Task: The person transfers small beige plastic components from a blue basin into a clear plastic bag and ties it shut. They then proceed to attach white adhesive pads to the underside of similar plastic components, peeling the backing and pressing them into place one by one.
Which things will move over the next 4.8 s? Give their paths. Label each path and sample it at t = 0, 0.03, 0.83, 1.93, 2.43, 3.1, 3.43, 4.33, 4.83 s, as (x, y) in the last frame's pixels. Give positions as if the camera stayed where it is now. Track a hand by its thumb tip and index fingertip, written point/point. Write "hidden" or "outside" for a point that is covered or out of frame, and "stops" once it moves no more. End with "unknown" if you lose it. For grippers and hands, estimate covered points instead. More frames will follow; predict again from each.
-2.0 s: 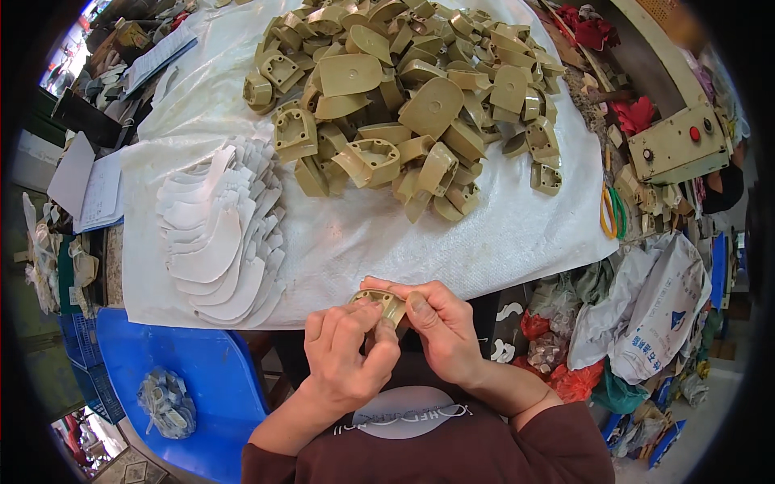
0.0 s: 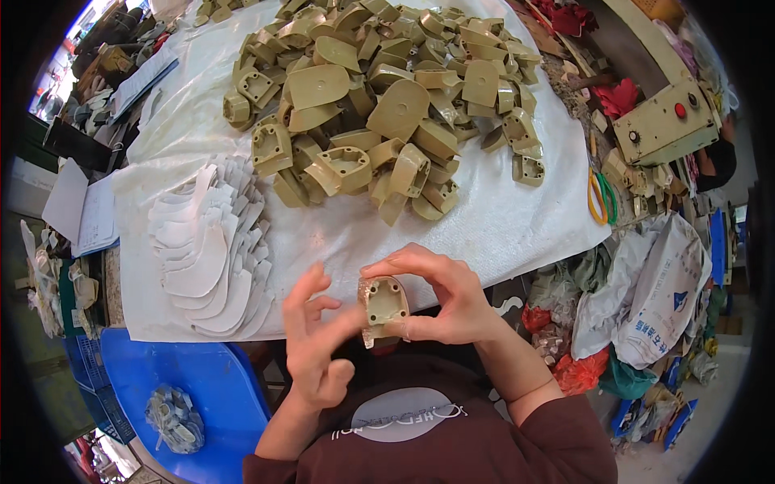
beige plastic shoe heel: (384, 305) (383, 309) (366, 329) (363, 311) (371, 313) (400, 295) (374, 310) (189, 369) (189, 369)
left hand: (375, 353)/(351, 305) (369, 354)/(340, 290) (343, 321)/(334, 265) (369, 326)/(346, 278) (380, 321)/(353, 293) (379, 296)/(355, 295) (331, 332)/(292, 321) (114, 278)/(97, 276) (122, 287)/(110, 278)
right hand: (387, 337)/(372, 270) (386, 338)/(372, 270) (362, 322)/(344, 309) (380, 284)/(366, 283) (382, 281)/(364, 286) (384, 292)/(375, 265) (347, 329)/(333, 288) (381, 256)/(375, 241) (379, 257)/(374, 244)

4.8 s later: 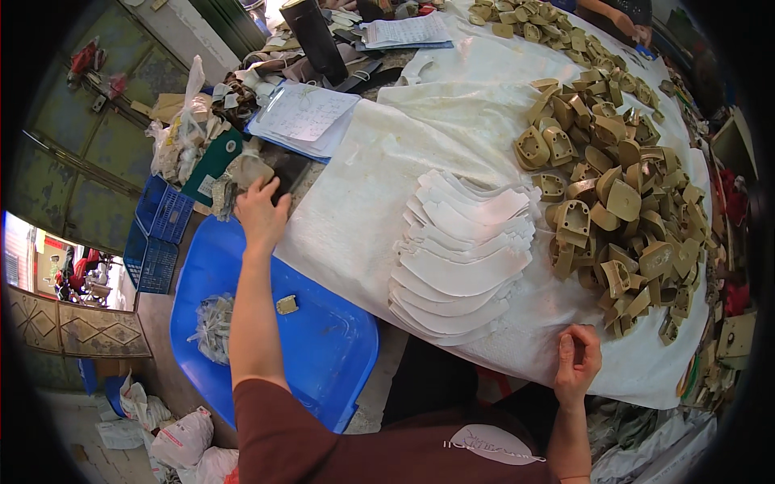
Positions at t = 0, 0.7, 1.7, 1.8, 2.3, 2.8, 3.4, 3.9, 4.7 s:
black smartphone: (286, 177) (287, 202) stops
curved white-backed adhesive strip: (464, 277) (464, 277) (457, 281) (458, 281) (464, 280) (568, 246) (555, 349) (618, 368) (578, 361)
left hand: (285, 198)/(276, 181) (432, 280)/(437, 234) (426, 287)/(438, 240) (424, 284)/(437, 240) (454, 310)/(471, 299) (443, 319)/(456, 290) (531, 336)/(547, 327) (603, 368)/(631, 349) (570, 364)/(595, 347)
right hand: (565, 338)/(571, 328) (553, 313)/(560, 301) (495, 291)/(498, 277) (490, 298)/(492, 284) (487, 293)/(487, 289) (556, 283)/(556, 273) (574, 367)/(599, 359) (615, 332)/(625, 317) (639, 347)/(641, 329)

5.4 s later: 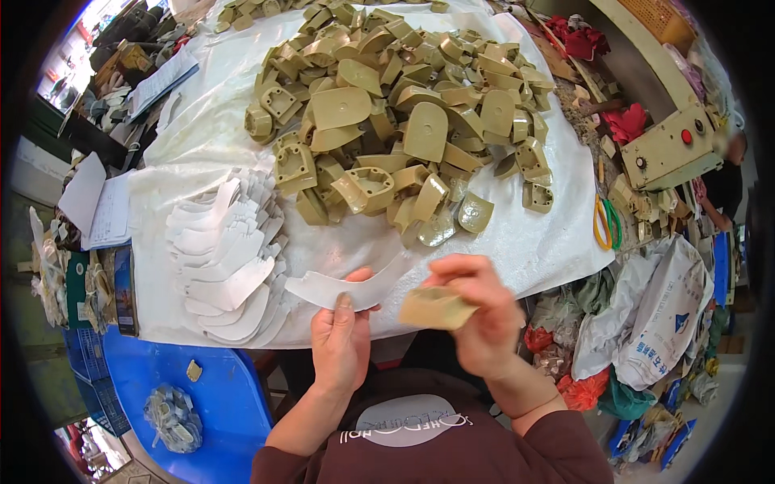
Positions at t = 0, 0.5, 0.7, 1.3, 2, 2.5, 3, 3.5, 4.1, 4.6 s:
curved white-backed adhesive strip: (349, 292) (350, 307) (346, 313) (373, 299) (386, 328) (362, 290) (394, 310) (384, 322) stops
beige plastic shoe heel: (436, 309) (387, 318) (385, 318) (377, 301) (389, 329) (344, 316) (381, 326) (368, 327) (378, 323) (389, 322)
left hand: (342, 296)/(363, 271) (350, 315)/(373, 288) (348, 321)/(366, 288) (356, 313)/(360, 294) (389, 329)/(376, 328) (345, 330)/(341, 336) (377, 339)/(376, 343) (374, 334)/(358, 338) (381, 333)/(367, 332) (393, 324)/(380, 320)
right hand: (437, 307)/(455, 281) (395, 312)/(397, 307) (391, 308)/(394, 301) (402, 319)/(387, 304) (390, 340)/(380, 327) (393, 338)/(395, 312) (426, 310)/(399, 307) (402, 326)/(381, 292) (402, 327)/(387, 292) (397, 315)/(398, 315)

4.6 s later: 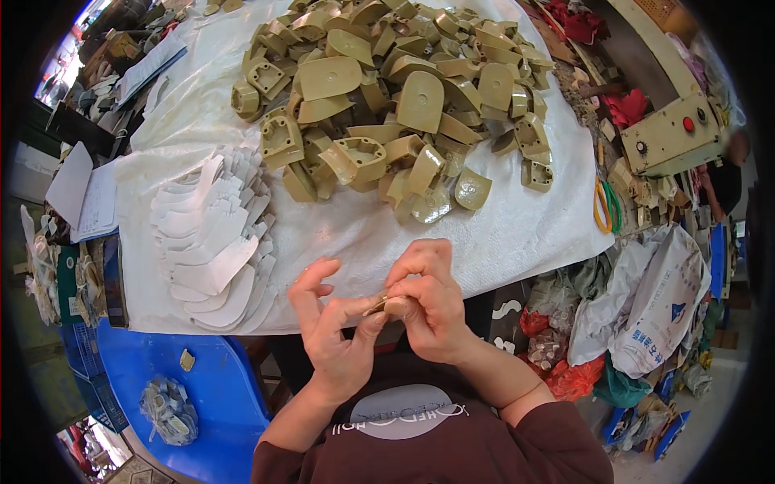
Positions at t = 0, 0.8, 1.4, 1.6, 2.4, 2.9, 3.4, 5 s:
curved white-backed adhesive strip: (379, 304) (357, 303) (361, 313) (343, 279) (387, 291) (378, 321) (391, 308) (202, 361)
beige plastic shoe heel: (379, 305) (372, 312) (372, 325) (354, 303) (386, 300) (376, 309) (385, 302) (202, 361)
curved white-backed adhesive strip: (224, 270) (224, 270) (224, 270) (224, 270) (224, 270) (224, 270) (224, 270) (290, 315)
left hand: (384, 308)/(370, 303) (371, 317)/(367, 261) (358, 322)/(353, 260) (337, 300)/(335, 254) (402, 329)/(365, 267) (379, 322)/(375, 282) (394, 303)/(372, 289) (282, 314)/(315, 280)
right hand: (388, 298)/(388, 297) (376, 343)/(375, 282) (379, 317)/(359, 300) (382, 315)/(357, 278) (385, 309)/(384, 277) (388, 284)/(392, 287) (401, 272)/(388, 269) (350, 307)/(342, 310)

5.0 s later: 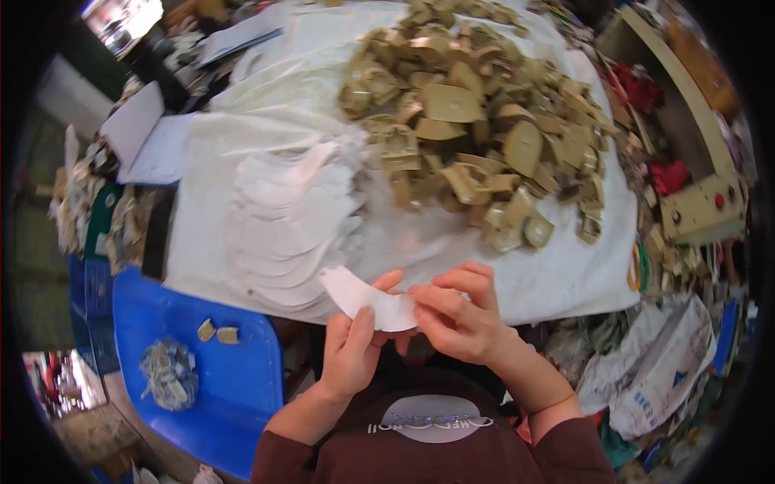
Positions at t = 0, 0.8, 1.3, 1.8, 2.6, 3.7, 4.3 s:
curved white-backed adhesive strip: (375, 307) (411, 283) (426, 294) (420, 296) (449, 300) (469, 306) (458, 300)
beige plastic shoe heel: (538, 230) (521, 292) (458, 319) (451, 309) (450, 302) (444, 332) (440, 310)
left hand: (364, 306)/(394, 281) (397, 283)/(417, 264) (418, 303)/(442, 280) (411, 306)/(425, 280) (434, 310)/(433, 292) (436, 345)/(435, 347) (432, 329)/(433, 331)
right hand: (423, 312)/(424, 312) (509, 295)/(545, 274) (454, 308)/(479, 303) (453, 303)/(470, 298) (450, 314)/(452, 298) (485, 303)/(462, 291) (476, 317)/(445, 298)

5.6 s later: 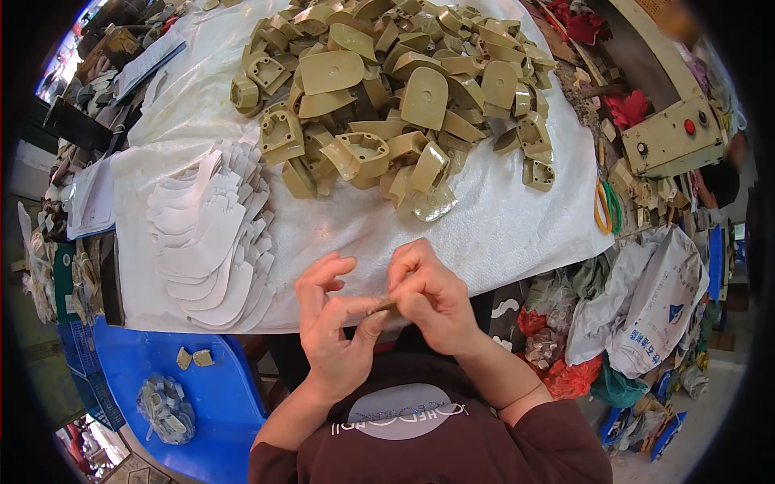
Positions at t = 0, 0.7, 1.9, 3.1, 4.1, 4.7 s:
curved white-backed adhesive strip: (383, 306) (360, 300) (347, 293) (393, 287) (350, 296) hidden
beige plastic shoe heel: (383, 307) (374, 311) (364, 300) (384, 309) (343, 316) (202, 363)
left hand: (392, 310)/(376, 303) (370, 319)/(359, 257) (330, 295)/(329, 247) (399, 315)/(366, 294) (356, 319)/(312, 304) (206, 345)/(179, 335)
right hand: (395, 311)/(391, 290) (379, 338)/(380, 275) (389, 301)/(364, 262) (407, 269)/(383, 275) (352, 308)/(343, 274) (236, 271)/(221, 257)

